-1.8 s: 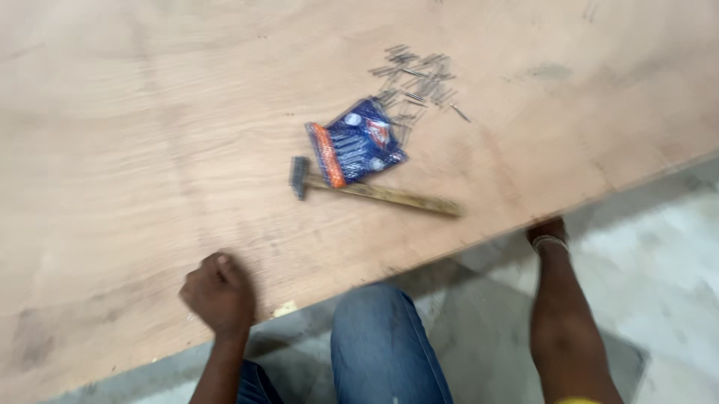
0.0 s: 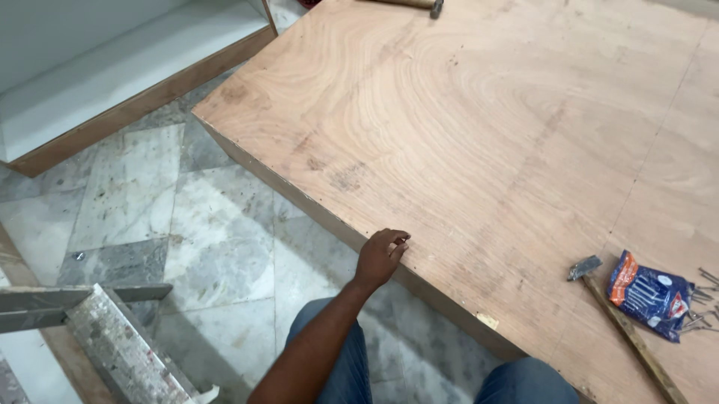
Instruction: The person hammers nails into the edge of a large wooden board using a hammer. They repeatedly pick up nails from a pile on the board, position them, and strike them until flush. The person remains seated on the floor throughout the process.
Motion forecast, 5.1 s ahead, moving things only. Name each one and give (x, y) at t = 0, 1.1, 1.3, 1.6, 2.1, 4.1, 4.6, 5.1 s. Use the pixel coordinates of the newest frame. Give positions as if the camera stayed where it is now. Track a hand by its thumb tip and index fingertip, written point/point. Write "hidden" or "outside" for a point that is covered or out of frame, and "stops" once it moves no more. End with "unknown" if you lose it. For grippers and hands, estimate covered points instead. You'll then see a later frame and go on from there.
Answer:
wooden-handled hammer with tapered head: (627, 329) (544, 317) (515, 316) (524, 318) (522, 330) (508, 294) (516, 309) (485, 337)
small steel nail: (402, 242) (404, 258) (416, 265) (415, 267) (414, 266) hidden hidden hidden
left hand: (405, 243)/(406, 236) (404, 259)/(406, 257) (414, 268)/(414, 267) stops
right hand: (647, 318)/(678, 304) (552, 316)/(534, 306) (521, 320)/(505, 307) (524, 328)/(511, 311) (521, 339)/(508, 322) (491, 333)/(497, 319) (497, 344)/(499, 332) (482, 377)/(486, 352)

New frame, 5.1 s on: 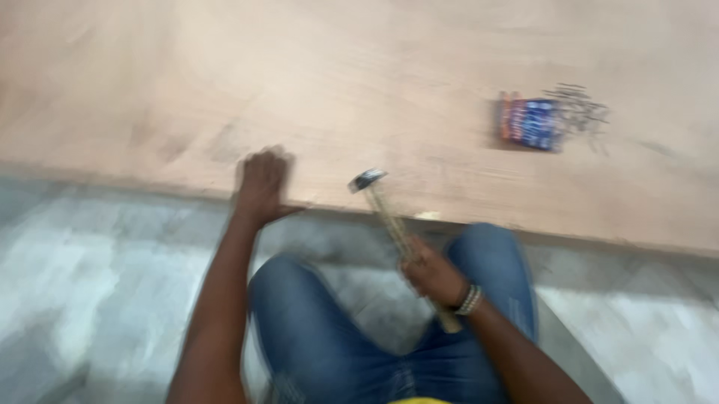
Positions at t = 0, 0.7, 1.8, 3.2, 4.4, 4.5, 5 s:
wooden-handled hammer with tapered head: (398, 236) (349, 249) (440, 253) (376, 220) (361, 222) (373, 214) (559, 199)
left hand: (307, 207)/(287, 154) (303, 229)/(285, 167) (306, 227)/(289, 167) (307, 229)/(295, 170) (302, 230)/(291, 173) (297, 229)/(287, 173) (300, 232)/(285, 173)
right hand: (408, 268)/(403, 246) (360, 275)/(357, 266) (365, 270)/(361, 260) (373, 269)/(372, 261) (374, 260)/(374, 258) (373, 253)/(369, 249) (537, 199)/(530, 200)

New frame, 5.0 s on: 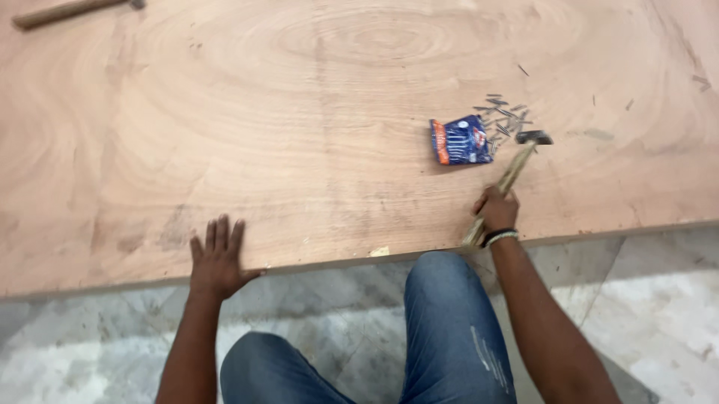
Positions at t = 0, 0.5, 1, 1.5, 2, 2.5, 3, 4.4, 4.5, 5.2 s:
wooden-handled hammer with tapered head: (508, 182) (499, 103) (426, 77) (342, 94) (174, 143) (277, 198) (254, 235) (262, 310) (259, 311) (321, 269)
small steel nail: hidden hidden hidden hidden hidden (273, 231) hidden (180, 290) (182, 290) (188, 294)
small steel nail: hidden hidden hidden (336, 132) (169, 187) (192, 212) stops
left hand: (266, 273)/(238, 220) (305, 242)/(255, 217) (323, 231)/(271, 206) (310, 252)/(254, 223) (301, 256)/(257, 216) (267, 239)/(252, 226) (225, 289)/(226, 286) (190, 290)/(189, 290) (192, 290)/(191, 290) (197, 294)/(195, 294)
right hand: (488, 187)/(483, 189) (481, 116)/(492, 106) (428, 104)/(432, 88) (355, 127)/(355, 109) (198, 159)/(196, 147) (281, 219)/(285, 208) (269, 252)/(270, 247) (269, 331)/(260, 324) (265, 332)/(257, 324) (327, 296)/(320, 284)

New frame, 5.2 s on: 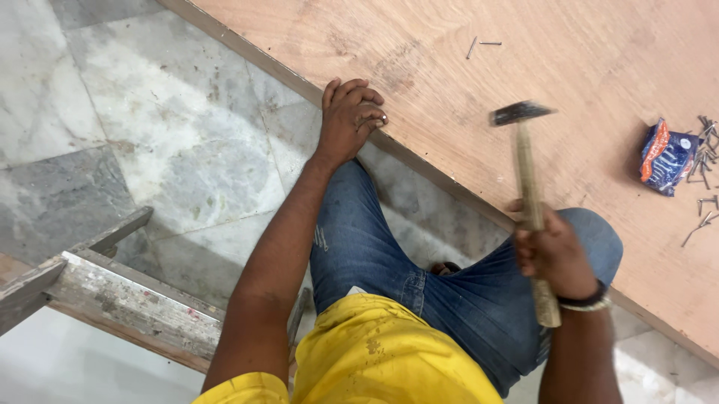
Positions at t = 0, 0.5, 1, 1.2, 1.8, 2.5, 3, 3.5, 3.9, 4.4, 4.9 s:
wooden-handled hammer with tapered head: (531, 202) (439, 184) (420, 181) (435, 180) (432, 169) (422, 158) (537, 208) (429, 184) (420, 179) (418, 176) (447, 154)
left hand: (382, 124)/(382, 123) (381, 126)/(380, 124) (380, 127)/(379, 126) (379, 128)/(379, 128) (370, 133)/(386, 65) (374, 128)/(383, 56) (376, 125)/(385, 55) (377, 126)/(388, 57) (375, 128)/(386, 59) (372, 130)/(380, 61) (368, 133)/(375, 63)
right hand: (521, 230)/(510, 210) (432, 213)/(431, 192) (421, 205)/(424, 185) (421, 211)/(421, 194) (426, 209)/(423, 192) (419, 202)/(416, 201) (441, 217)/(431, 208) (408, 211)/(406, 215) (414, 203)/(414, 204) (416, 201)/(418, 202) (430, 205)/(429, 203)

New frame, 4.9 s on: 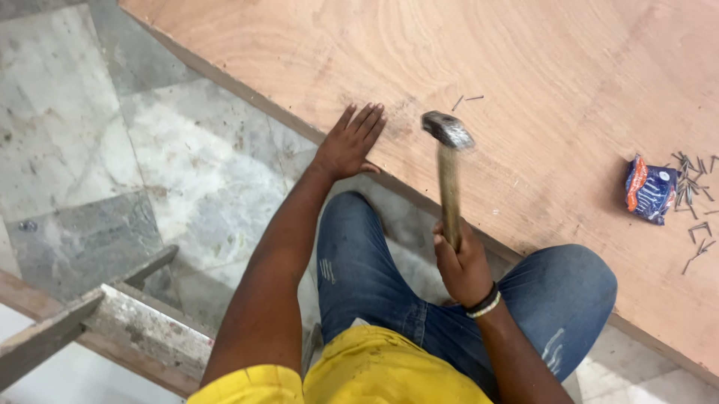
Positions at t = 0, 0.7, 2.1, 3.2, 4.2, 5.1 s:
wooden-handled hammer with tapered head: (451, 196) (592, 153) (613, 139) (541, 24) (350, 59) (333, 41)
small steel nail: (457, 102) (457, 102) hidden outside outside outside
left hand: (379, 180)/(383, 121) (381, 173)/(365, 112) (277, 20)/(273, 27) (304, 9)/(306, 7) (299, 17)/(299, 17) (293, 12)/(295, 13)
right hand: (438, 244)/(437, 242) (570, 184)/(564, 181) (578, 167)/(578, 161) (535, 67)/(526, 57) (356, 89)/(349, 80) (337, 67)/(333, 56)

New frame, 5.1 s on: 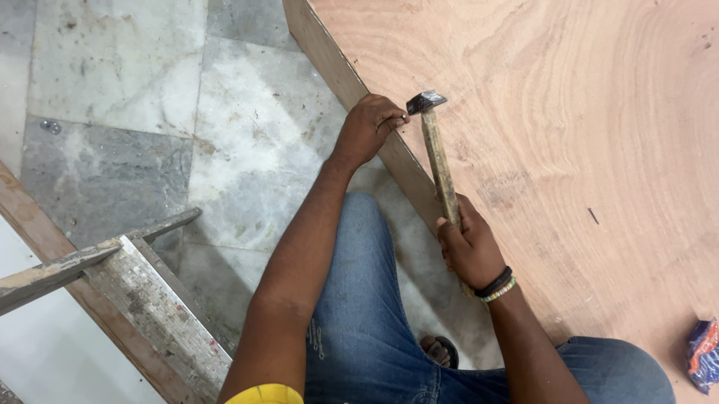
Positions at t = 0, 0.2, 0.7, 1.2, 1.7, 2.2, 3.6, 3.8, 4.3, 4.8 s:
wooden-handled hammer with tapered head: (444, 185) (456, 174) (446, 179) (451, 174) (501, 170) (515, 165) (496, 184) (497, 183) (495, 185) (495, 188)
small steel nail: (403, 117) (401, 118) (400, 117) (401, 118) (379, 112) (381, 123) stops
left hand: (404, 120)/(404, 119) (404, 118)/(403, 119) (403, 120)/(401, 117) (405, 121)/(403, 118) (388, 123)/(395, 113) (382, 54)/(341, 39) (350, 68)/(294, 55) (351, 66)/(295, 54) (354, 68)/(300, 54) (355, 72)/(301, 57)
right hand: (442, 219)/(437, 196) (447, 219)/(444, 192) (441, 217)/(441, 195) (443, 219)/(443, 197) (488, 194)/(483, 179) (499, 193)/(493, 179) (481, 209)/(476, 196) stops

